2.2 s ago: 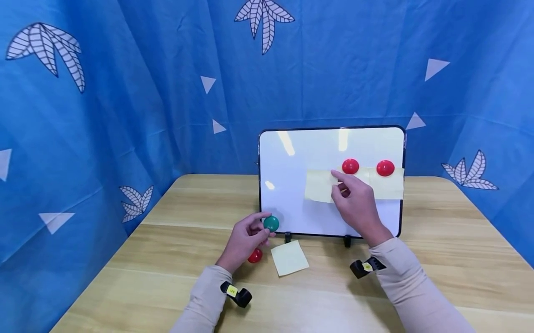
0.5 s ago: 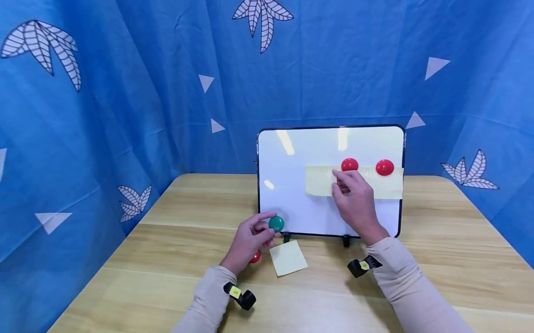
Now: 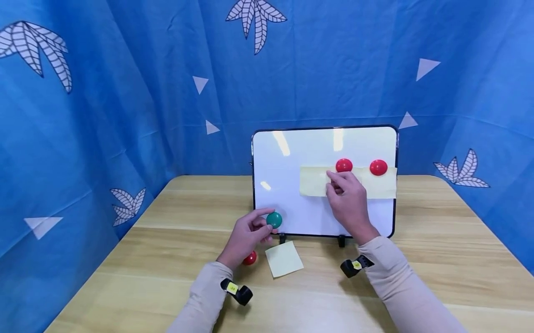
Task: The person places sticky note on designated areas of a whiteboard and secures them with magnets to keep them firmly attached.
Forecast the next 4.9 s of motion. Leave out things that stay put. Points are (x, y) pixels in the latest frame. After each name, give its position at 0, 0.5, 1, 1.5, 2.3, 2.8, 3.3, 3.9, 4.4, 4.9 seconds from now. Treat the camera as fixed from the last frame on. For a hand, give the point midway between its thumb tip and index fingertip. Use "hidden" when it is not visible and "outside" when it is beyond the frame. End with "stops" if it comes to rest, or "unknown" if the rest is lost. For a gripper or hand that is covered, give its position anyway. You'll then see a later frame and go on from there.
green round magnet: (274, 220) (281, 215) (288, 203) (293, 195) (299, 182) (306, 175) (309, 169) stops
left hand: (270, 219) (277, 214) (284, 201) (289, 194) (296, 179) (302, 173) (306, 167) stops

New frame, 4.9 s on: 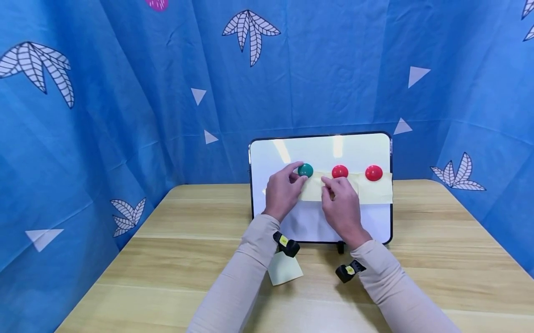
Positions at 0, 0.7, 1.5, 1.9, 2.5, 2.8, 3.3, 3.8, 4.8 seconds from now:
left hand: (302, 169) (302, 169) (303, 168) (303, 169) (297, 187) (295, 196) (290, 211) (286, 225) (274, 238)
right hand: (318, 184) (318, 183) (318, 184) (318, 184) (318, 189) (318, 191) (313, 195) (306, 207) (295, 236)

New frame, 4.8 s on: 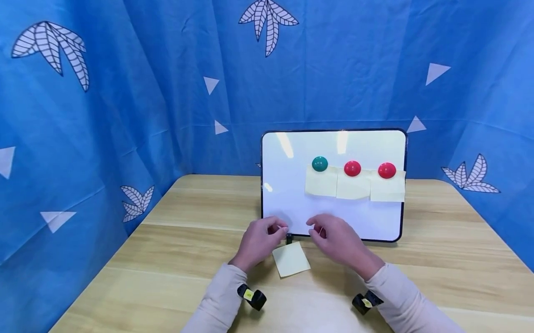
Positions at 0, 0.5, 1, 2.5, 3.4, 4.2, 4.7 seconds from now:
left hand: (284, 231) (271, 231) (261, 236) (257, 248) stops
right hand: (305, 230) (300, 241) (296, 250) (294, 261) stops

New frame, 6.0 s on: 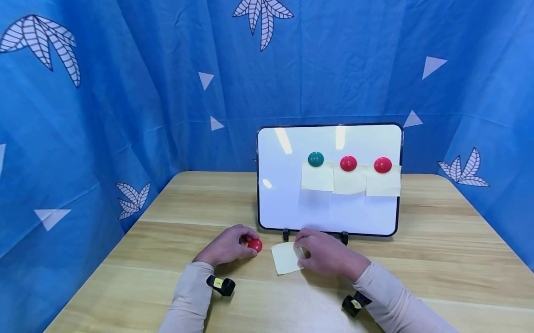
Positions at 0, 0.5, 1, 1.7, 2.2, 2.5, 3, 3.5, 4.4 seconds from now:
pale yellow sticky note: (287, 257) (284, 253) (286, 249) (291, 244) (292, 247) (292, 246) (293, 246) (295, 246) (295, 237)
right hand: (294, 257) (292, 255) (294, 246) (295, 239) (295, 237) (296, 235) (296, 235) (295, 235) (297, 230)

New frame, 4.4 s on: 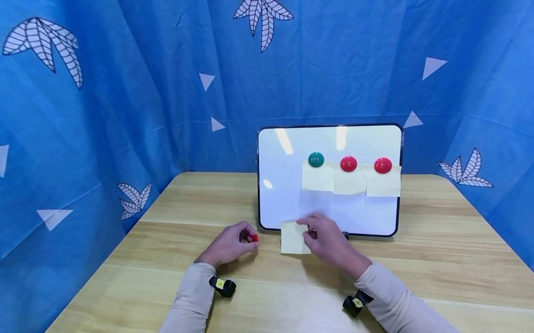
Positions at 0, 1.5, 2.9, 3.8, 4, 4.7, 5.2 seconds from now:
red round magnet: (254, 238) (248, 225) (244, 222) (245, 223) (245, 222) stops
pale yellow sticky note: (295, 238) (297, 230) (296, 210) (290, 198) (288, 196) (284, 193) (283, 188)
left hand: (253, 243) (247, 228) (242, 226) (243, 226) stops
right hand: (297, 230) (299, 221) (296, 196) (294, 183) (293, 183) (291, 180) (291, 179)

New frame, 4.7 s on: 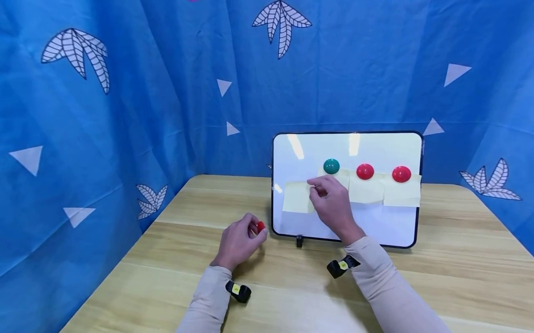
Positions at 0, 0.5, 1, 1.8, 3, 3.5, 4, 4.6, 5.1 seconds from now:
red round magnet: (260, 227) (262, 224) (266, 218) (277, 198) (282, 185) (288, 185) (292, 183) (294, 179) (296, 178)
left hand: (260, 230) (261, 229) (265, 221) (277, 200) (282, 186) (286, 184) (289, 183) (291, 179) (293, 179)

